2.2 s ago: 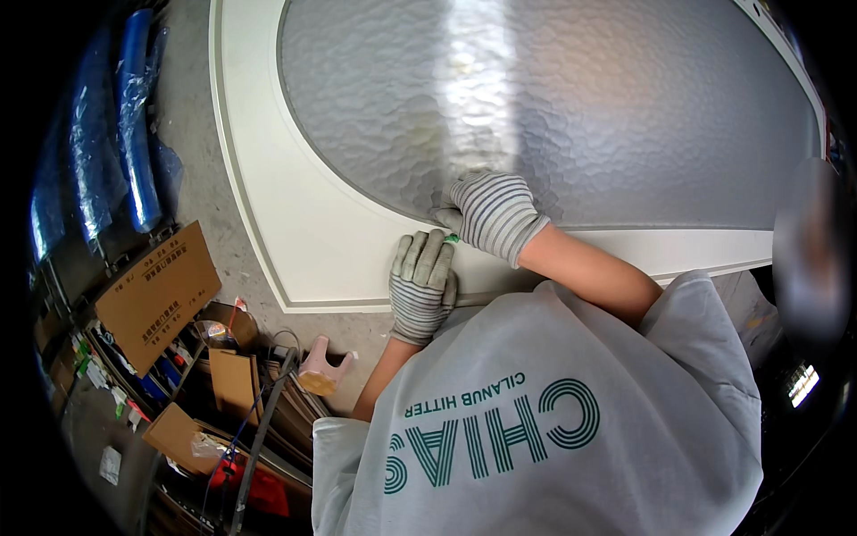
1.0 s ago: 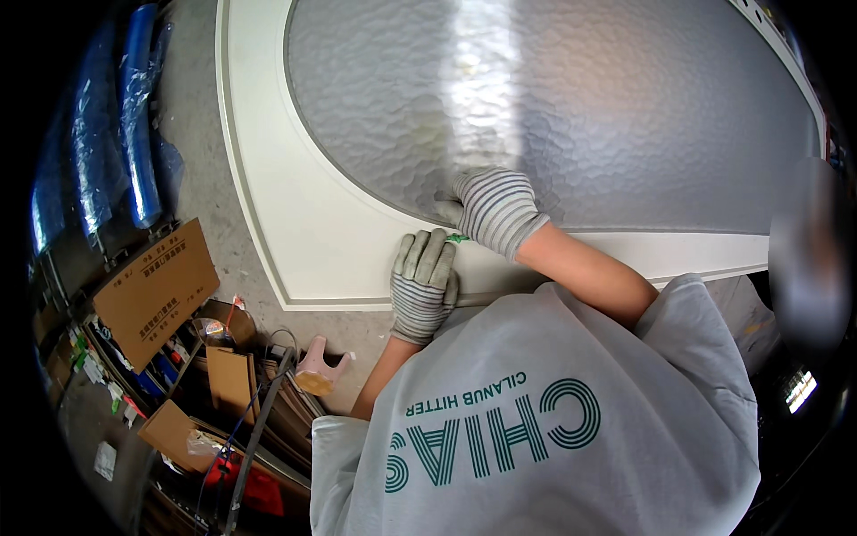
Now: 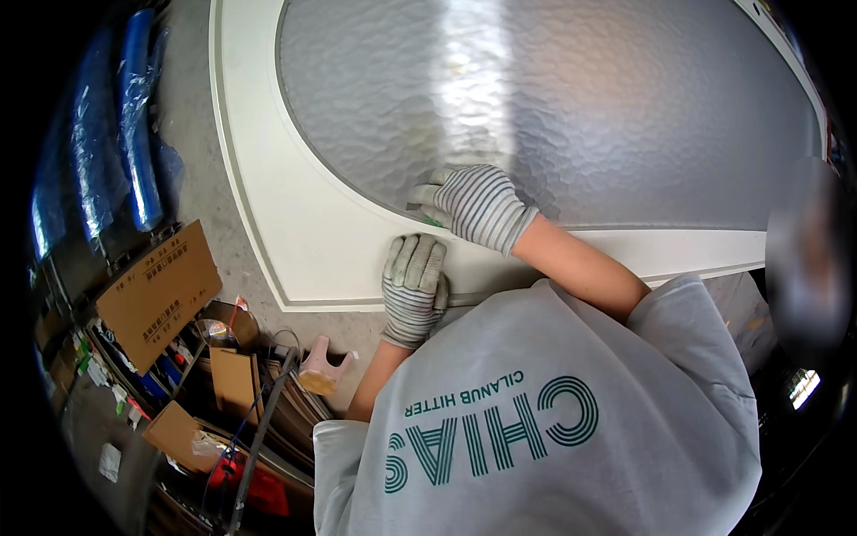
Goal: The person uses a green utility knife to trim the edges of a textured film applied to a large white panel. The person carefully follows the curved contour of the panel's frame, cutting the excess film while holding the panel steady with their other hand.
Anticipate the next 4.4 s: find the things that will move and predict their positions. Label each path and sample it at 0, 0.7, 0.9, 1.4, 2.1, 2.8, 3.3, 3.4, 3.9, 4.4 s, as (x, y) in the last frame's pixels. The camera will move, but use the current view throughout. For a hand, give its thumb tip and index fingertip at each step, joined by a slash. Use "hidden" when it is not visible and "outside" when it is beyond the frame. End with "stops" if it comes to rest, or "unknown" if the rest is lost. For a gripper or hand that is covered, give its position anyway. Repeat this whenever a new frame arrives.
green utility knife: (428, 210) (454, 192) (436, 175) (459, 260) (525, 136) (426, 175) (439, 175) (425, 171) (441, 173) (446, 174)
left hand: (439, 274)/(443, 245) (441, 264)/(412, 233) (471, 238)/(436, 199) (462, 238)/(457, 219) (426, 238)/(404, 201) (470, 272)/(465, 242) stops
right hand: (429, 207)/(423, 190) (450, 194)/(440, 182) (446, 183)/(419, 156) (474, 266)/(450, 264) (511, 147)/(512, 138) (428, 197)/(424, 193) (440, 207)/(446, 200) (434, 210)/(440, 199) (451, 209)/(451, 200) (454, 205)/(450, 197)

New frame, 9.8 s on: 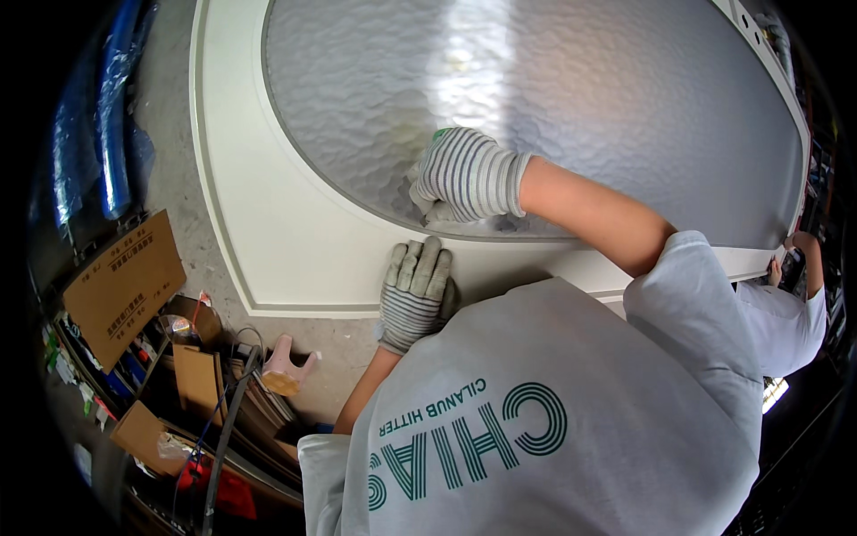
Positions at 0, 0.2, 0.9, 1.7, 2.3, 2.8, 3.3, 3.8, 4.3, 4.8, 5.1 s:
green utility knife: (433, 180) (433, 180) (436, 181) (438, 178) (455, 195) (450, 193) (459, 194) (442, 182) (447, 182) (442, 182) (438, 182)
right hand: (433, 210)/(442, 200) (438, 211)/(447, 202) (444, 210)/(450, 201) (442, 212)/(446, 200) (447, 223)/(463, 211) (441, 220)/(458, 208) (448, 220)/(463, 213) (440, 219)/(447, 205) stops

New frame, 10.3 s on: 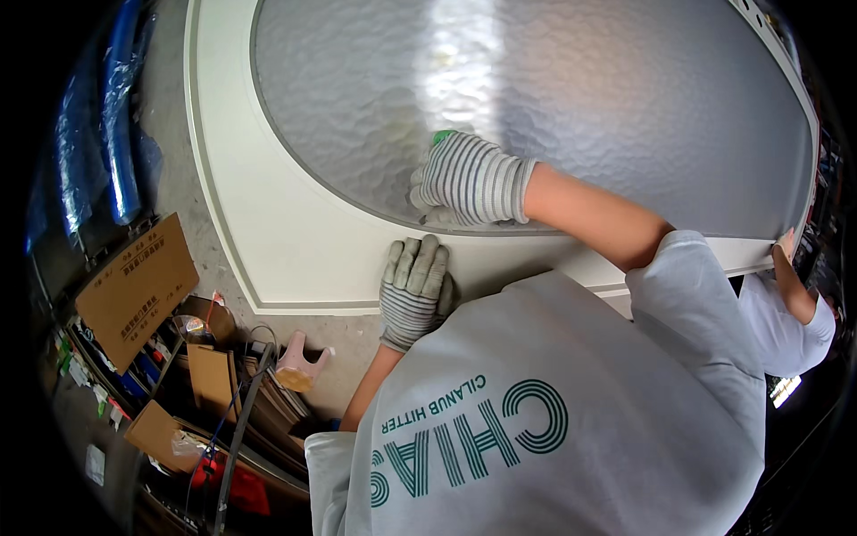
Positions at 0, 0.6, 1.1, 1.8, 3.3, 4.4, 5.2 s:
green utility knife: (430, 180) (483, 206) (464, 212) (464, 217) (459, 212) (466, 210) (477, 210)
left hand: (441, 277)/(443, 249) (439, 280)/(449, 259) stops
right hand: (432, 218)/(436, 200) (466, 224)/(485, 212) (448, 223)/(471, 215) (450, 223)/(471, 216) (441, 220)/(460, 208) (443, 220)/(459, 211) (458, 217)/(478, 209)

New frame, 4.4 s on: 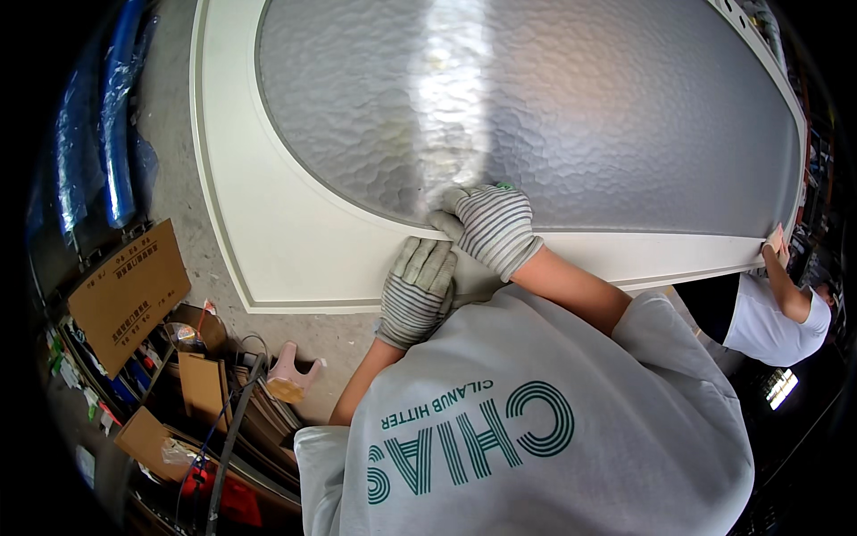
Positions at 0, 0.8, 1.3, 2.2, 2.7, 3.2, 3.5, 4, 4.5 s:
green utility knife: (458, 208) (469, 207) (463, 205) (508, 183) (503, 161) (464, 184) (434, 189) (422, 184) (424, 188)
left hand: (447, 281)/(450, 255) (444, 281)/(448, 255) (445, 278)/(448, 254) (435, 243)/(438, 214) (397, 231)/(376, 197) (346, 179)/(300, 160) stops
right hand: (436, 216)/(452, 209) (450, 214)/(470, 207) (442, 212)/(456, 203) (496, 188)/(512, 192) (486, 169)/(507, 163) (469, 206)/(452, 197) (448, 210)/(426, 211) (438, 201)/(418, 205) (440, 208)/(427, 208)

